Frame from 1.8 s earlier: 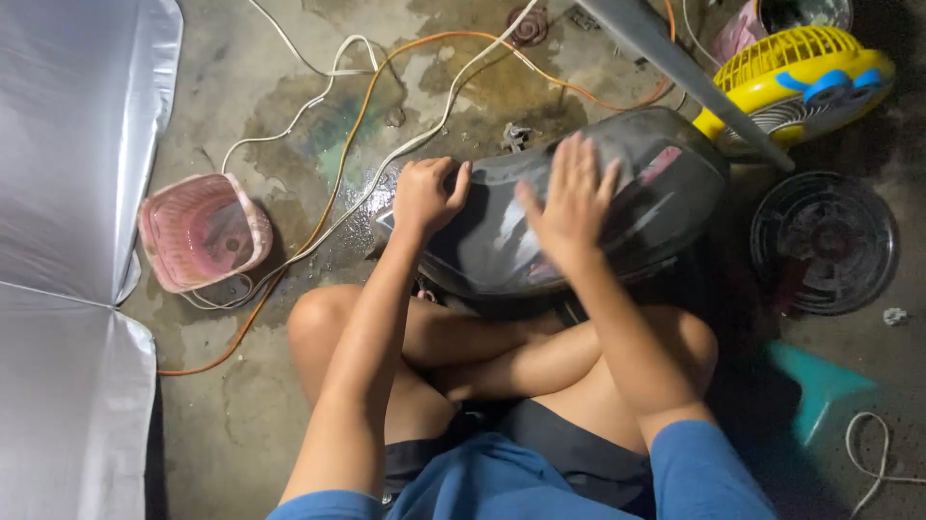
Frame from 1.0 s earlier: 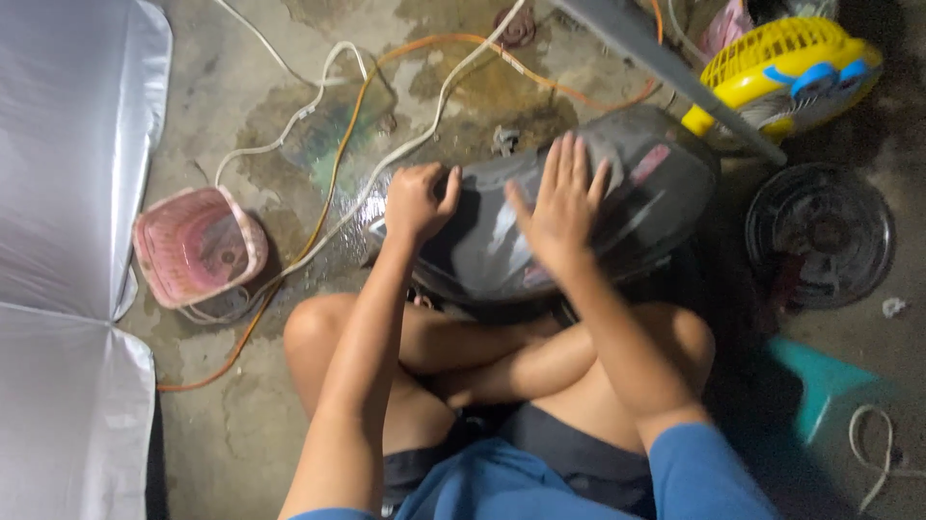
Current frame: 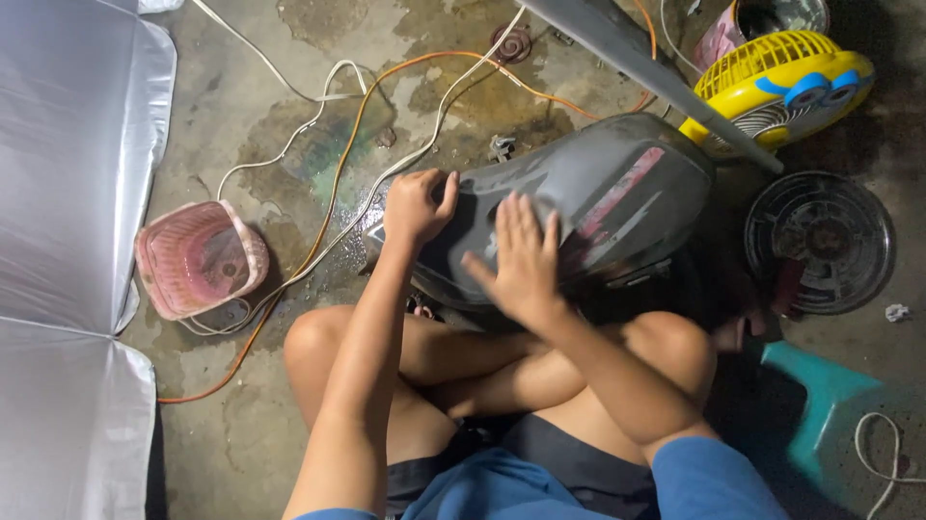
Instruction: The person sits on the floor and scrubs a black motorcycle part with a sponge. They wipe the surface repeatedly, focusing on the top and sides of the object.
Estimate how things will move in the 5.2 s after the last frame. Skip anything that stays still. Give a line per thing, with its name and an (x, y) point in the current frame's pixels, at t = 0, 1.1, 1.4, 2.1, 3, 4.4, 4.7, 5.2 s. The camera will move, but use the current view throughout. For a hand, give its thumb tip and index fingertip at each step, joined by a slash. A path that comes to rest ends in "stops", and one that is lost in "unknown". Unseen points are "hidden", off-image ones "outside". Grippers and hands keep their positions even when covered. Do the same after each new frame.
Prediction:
dark gray sanding sponge: (531, 227) (524, 235) (551, 204) (575, 177) (530, 234) (500, 319) (493, 383) (493, 373)
left hand: (453, 176)/(444, 188) (452, 178)/(444, 187) (451, 181)/(443, 187) (452, 181)/(445, 187) (457, 181)/(447, 187) (488, 338)/(462, 286) (491, 393)/(510, 347) (492, 394)/(491, 384)
right hand: (462, 258)/(501, 206) (452, 272)/(494, 213) (480, 219)/(530, 175) (502, 193)/(554, 149) (453, 270)/(503, 210) (526, 337)/(516, 318) (514, 396)/(503, 382) (520, 377)/(502, 363)

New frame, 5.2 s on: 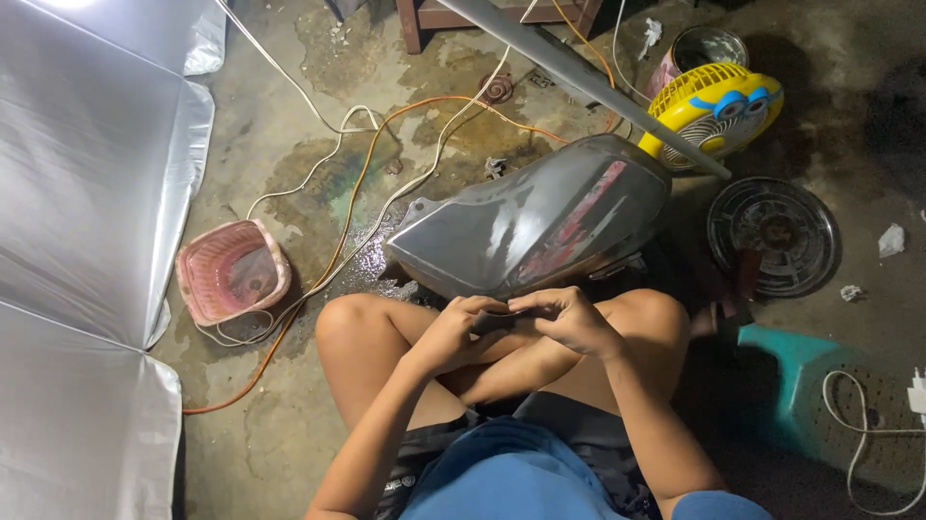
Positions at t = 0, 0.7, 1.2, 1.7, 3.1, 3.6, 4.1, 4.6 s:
dark gray sanding sponge: (503, 318) (475, 253) (486, 225) (482, 228) (483, 224) (480, 222) (490, 215) (499, 208)
left hand: (504, 333)/(502, 325) (479, 275)/(505, 241) (537, 260)/(511, 205) (532, 277)/(508, 213) (532, 274)/(509, 210) (533, 274)/(507, 209) (547, 268)/(516, 199) (554, 261)/(526, 192)
right hand: (527, 323)/(511, 310) (567, 175)/(592, 199) (581, 167)/(579, 152) (549, 136)/(557, 131) (551, 125)/(557, 136) (552, 120)/(558, 126) (548, 127)/(559, 131) (545, 126)/(563, 122)

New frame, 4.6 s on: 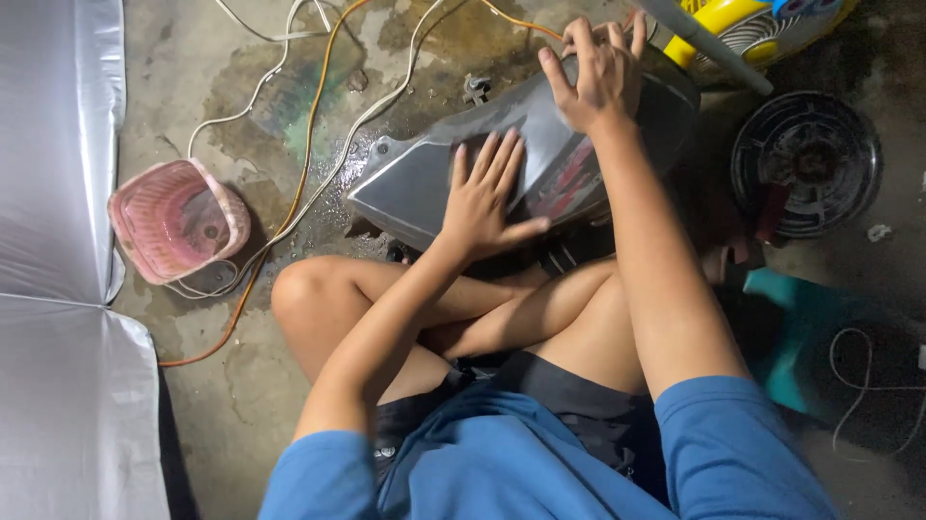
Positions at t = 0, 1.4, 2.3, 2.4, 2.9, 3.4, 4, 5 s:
dark gray sanding sponge: (485, 162) (472, 181) (464, 194) (483, 165) (494, 140) (500, 118) (482, 141) (467, 157)
left hand: (550, 226)/(518, 141) (537, 234)/(501, 158) (526, 256)/(496, 173) (553, 229)/(517, 144) (565, 203)/(528, 116) (574, 177)/(535, 93) (554, 200)/(515, 114) (533, 231)/(504, 136)
right hand: (541, 49)/(565, 41) (540, 50)/(572, 34) (550, 44)/(578, 28) (556, 46)/(579, 28) (553, 33)/(576, 34) (554, 32)/(573, 11) stops

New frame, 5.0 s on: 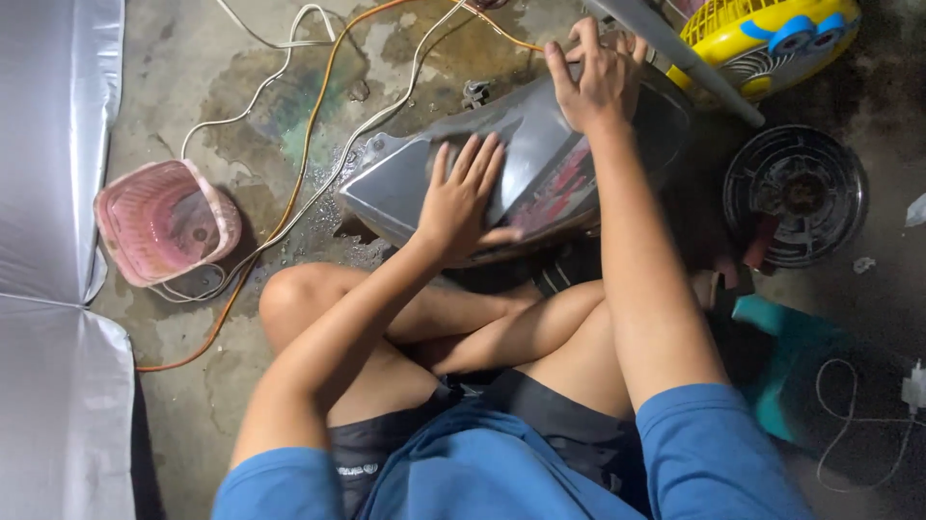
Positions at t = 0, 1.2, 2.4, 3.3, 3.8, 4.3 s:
dark gray sanding sponge: (462, 163) (484, 112) (452, 171) (461, 158) (461, 166) (461, 169)
left hand: (524, 239)/(498, 144) (548, 182)/(515, 91) (512, 248)/(486, 157) (525, 228)/(495, 143) (526, 233)/(494, 149) (526, 235)/(493, 153)

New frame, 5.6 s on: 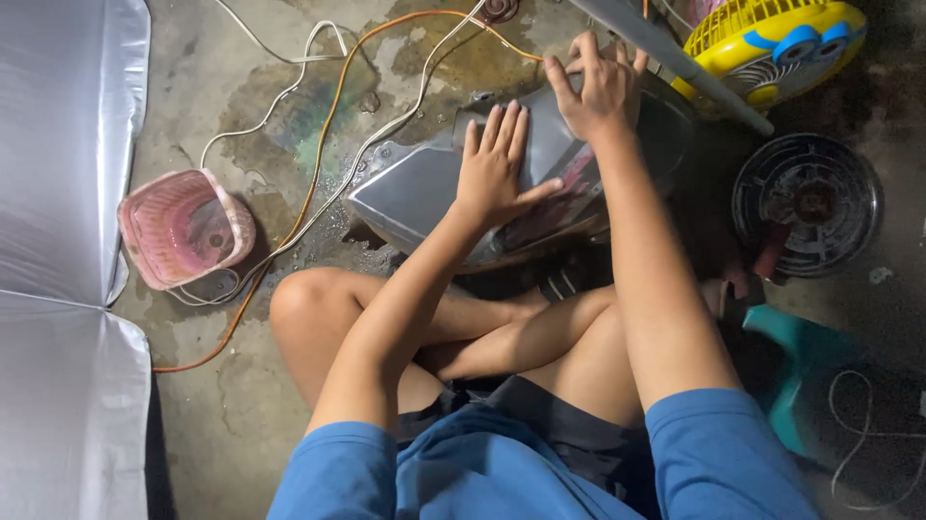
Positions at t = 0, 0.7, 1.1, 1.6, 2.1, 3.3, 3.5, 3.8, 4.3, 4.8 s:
dark gray sanding sponge: (489, 136) (465, 187) (485, 153) (492, 136) (496, 129) (470, 182) (480, 144) (467, 162) (467, 172) (469, 181)
left hand: (561, 184)/(519, 110) (530, 251)/(497, 171) (553, 211)/(516, 136) (558, 194)/(525, 118) (565, 185)/(528, 109) (538, 251)/(502, 166) (549, 213)/(515, 126) (531, 241)/(501, 149) (533, 248)/(501, 160) (531, 248)/(501, 165)

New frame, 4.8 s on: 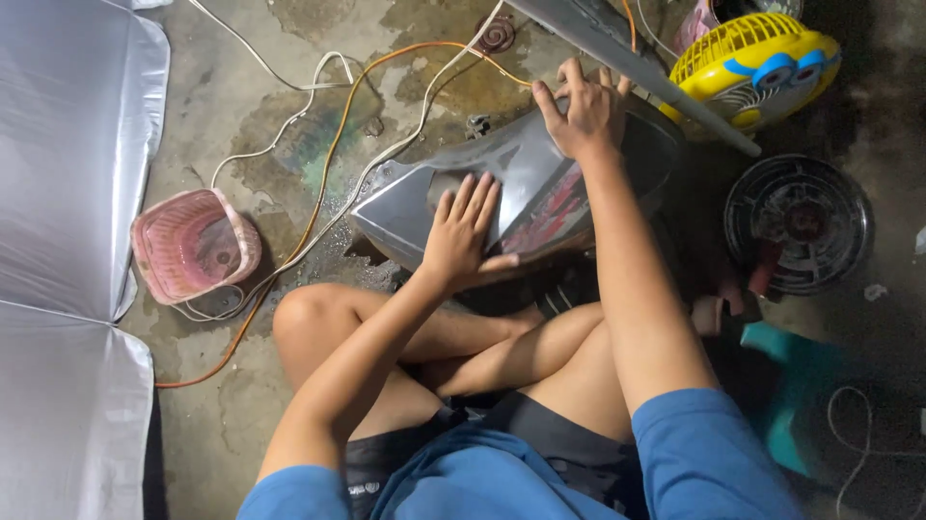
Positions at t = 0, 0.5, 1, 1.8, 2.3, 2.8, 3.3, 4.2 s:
dark gray sanding sponge: (462, 198) (468, 193) (466, 206) (495, 159) (481, 166) (490, 165) (478, 184) (478, 198)
left hand: (521, 262)/(492, 182) (527, 253)/(501, 181) (525, 268)/(498, 193) (558, 213)/(525, 143) (549, 217)/(509, 149) (560, 225)/(521, 148) (544, 251)/(510, 172) (539, 271)/(512, 186)

